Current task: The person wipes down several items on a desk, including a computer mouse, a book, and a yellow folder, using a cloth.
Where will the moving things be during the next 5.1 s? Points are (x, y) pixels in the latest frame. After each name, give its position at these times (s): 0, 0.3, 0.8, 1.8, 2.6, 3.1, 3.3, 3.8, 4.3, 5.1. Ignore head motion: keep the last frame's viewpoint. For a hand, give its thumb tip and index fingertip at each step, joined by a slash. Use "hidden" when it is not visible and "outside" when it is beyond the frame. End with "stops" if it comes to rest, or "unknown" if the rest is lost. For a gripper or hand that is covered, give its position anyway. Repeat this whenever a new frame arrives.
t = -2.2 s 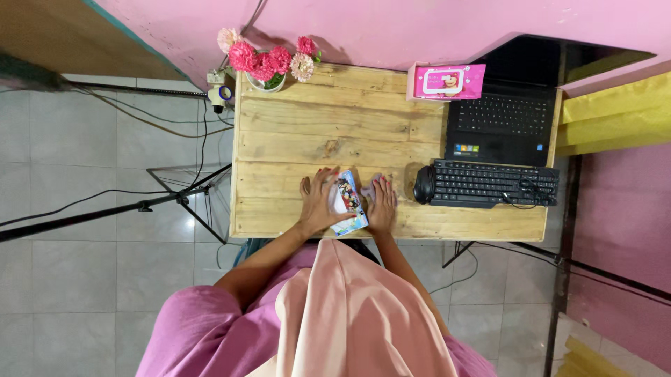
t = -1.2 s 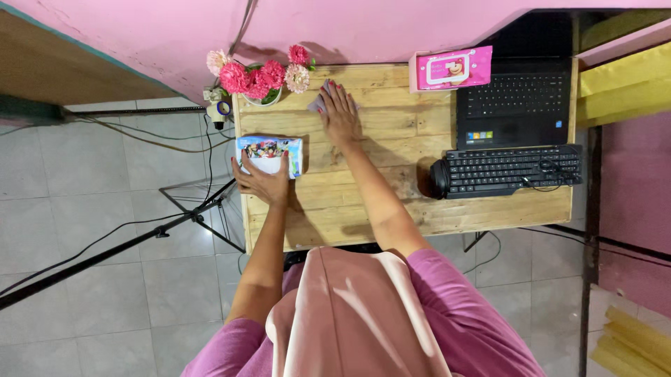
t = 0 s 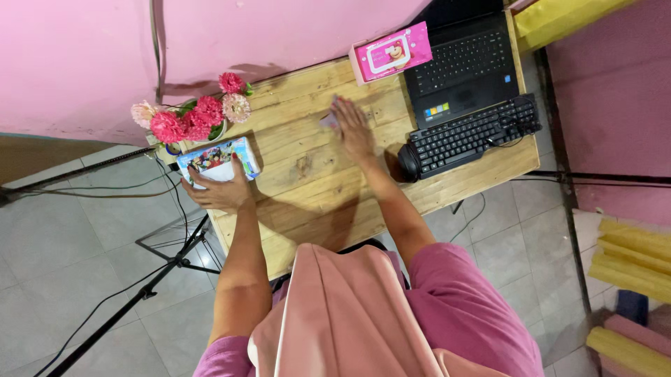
blue cartoon tissue pack: (218, 164) (220, 163) (215, 161) (224, 141) stops
small mauve cloth: (338, 116) (391, 102) (358, 173) (181, 188) (281, 173) (246, 256) (267, 247) (300, 141) (269, 100) (362, 100)
left hand: (235, 154)/(188, 169) (236, 153)/(189, 167) (229, 154)/(179, 168) (215, 174)/(163, 179) (229, 234)/(201, 225) (205, 267)/(199, 263) (205, 270)/(194, 268) (266, 193)/(231, 185) (263, 181)/(234, 172) (251, 176)/(224, 175)
right hand: (336, 125)/(335, 105) (383, 108)/(398, 91) (351, 180)/(358, 159) (199, 194)/(177, 184) (274, 186)/(271, 165) (253, 271)/(232, 265) (281, 259)/(259, 260) (299, 150)/(296, 129) (266, 112)/(254, 90) (351, 108)/(353, 86)

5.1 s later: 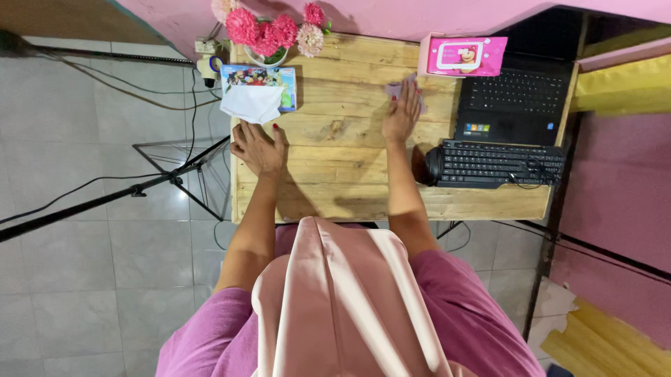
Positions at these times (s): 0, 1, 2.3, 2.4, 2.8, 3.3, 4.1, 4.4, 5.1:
small mauve cloth: (405, 95) (410, 114) (344, 125) (387, 126) (306, 152) (412, 161) (273, 131) (282, 193) (354, 192)
left hand: (278, 129)/(252, 118) (255, 113)/(213, 88) (254, 109)/(226, 107) (255, 111)/(222, 103) (255, 111)/(219, 100) (278, 165)/(256, 142) (265, 191)/(238, 176) (264, 189)/(237, 173) (304, 187)/(280, 167)
right hand: (391, 100)/(402, 79) (397, 112)/(418, 99) (336, 137)/(337, 115) (375, 130)/(389, 112) (295, 168)/(297, 146) (400, 166)/(418, 153) (265, 149)/(257, 126) (283, 216)/(267, 201) (347, 201)/(350, 182)

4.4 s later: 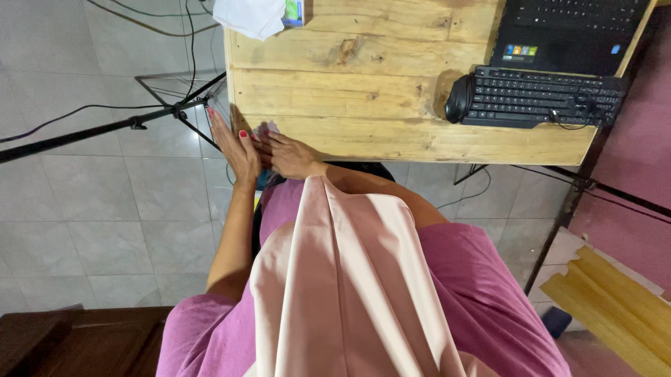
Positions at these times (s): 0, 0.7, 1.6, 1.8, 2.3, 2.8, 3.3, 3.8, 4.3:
small mauve cloth: (266, 136) (348, 136) (528, 142) (585, 136) (543, 157) (403, 188) (364, 187) (315, 159) (209, 167)
left hand: (240, 129)/(210, 111) (288, 129)/(260, 106) (338, 128)/(305, 105) (344, 123)/(309, 103) (345, 126)/(308, 107) (361, 152)/(327, 121) (351, 155)/(326, 124) (260, 240)/(250, 232) (241, 255)/(240, 250)
right hand: (269, 162)/(251, 145) (339, 146)/(343, 124) (515, 144)/(532, 131) (570, 132)/(594, 124) (529, 164)/(543, 147) (400, 200)/(394, 184) (367, 192)/(357, 175) (313, 149)/(304, 127) (209, 183)/(196, 173)

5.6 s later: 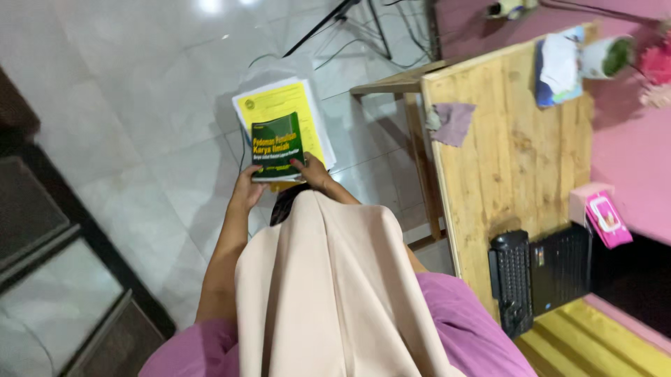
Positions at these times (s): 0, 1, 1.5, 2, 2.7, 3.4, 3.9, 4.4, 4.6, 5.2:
small mauve cloth: (450, 123) (432, 125) (436, 168) (453, 167) (472, 155) (456, 163) (485, 176) (482, 181) (497, 181) (487, 194)
green book: (277, 148) (368, 153) (408, 155) (418, 159) (432, 182) (440, 179) stops
left hand: (260, 160)/(266, 155) (358, 129)/(384, 136) (409, 124)/(437, 137) (428, 134)/(454, 146) (430, 144)/(465, 154) (421, 144)/(464, 152) (440, 149)/(471, 157) (436, 149)/(473, 160) (438, 154)/(470, 161) (428, 154)/(461, 165)
right hand: (291, 160)/(295, 159) (432, 137)/(449, 110) (428, 179)/(443, 156) (432, 177)/(452, 153) (452, 167)/(472, 147) (452, 178)/(465, 157) (493, 189)/(515, 174) (478, 186)/(489, 167) (477, 182)/(514, 163) (469, 189)/(483, 187)

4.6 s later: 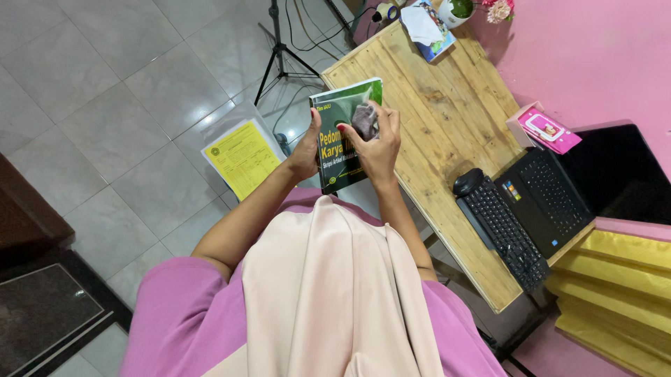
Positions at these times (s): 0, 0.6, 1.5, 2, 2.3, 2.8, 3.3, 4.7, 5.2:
small mauve cloth: (364, 119) (368, 135) (346, 131) (349, 144) (354, 156) (381, 117) (388, 86) (400, 144) (407, 144)
green book: (347, 136) (351, 140) (337, 141) (318, 135) (311, 143) (357, 90) (377, 52) (395, 86) (395, 86)
yellow printed folder: (243, 159) (243, 159) (243, 159) (243, 159) (243, 159) (243, 159) (243, 159) (255, 170) (257, 160)
left hand: (311, 108)/(351, 113) (311, 113)/(350, 121) (312, 122)/(336, 122) (299, 111)/(319, 115) (300, 116)/(304, 119) (312, 151)/(316, 148) (283, 154)/(287, 153) (268, 199)/(252, 202) (261, 204)/(245, 209)
right hand: (347, 123)/(372, 101) (353, 135)/(361, 129) (344, 136)/(346, 110) (344, 147)/(349, 125) (336, 161)/(333, 162) (366, 110)/(367, 108) (377, 75)/(382, 74) (393, 142)/(412, 137) (399, 144)/(416, 137)

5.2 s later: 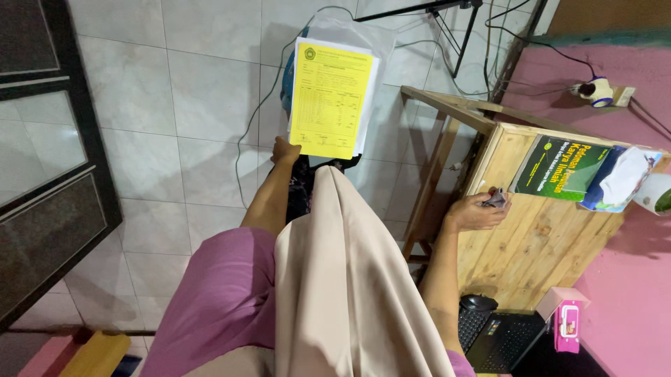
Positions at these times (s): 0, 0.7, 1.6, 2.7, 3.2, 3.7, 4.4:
small mauve cloth: (496, 199) (495, 195) (498, 227) (546, 187) (504, 211) (510, 210) (481, 185)
yellow printed folder: (330, 101) (355, 108) (482, 204) (484, 189) (485, 183) (487, 178) (482, 180)
left hand: (302, 145)/(280, 137) (321, 146)/(321, 126) (450, 155)/(450, 141) (452, 166)/(448, 158) (448, 162)/(446, 154) (452, 159)/(450, 151) (447, 156)/(447, 148)
right hand: (489, 194)/(509, 199) (492, 193)/(511, 196) (493, 227)/(506, 223) (539, 188)/(553, 179) (494, 215)/(510, 205) (498, 212)/(517, 206) (478, 196)/(490, 180)

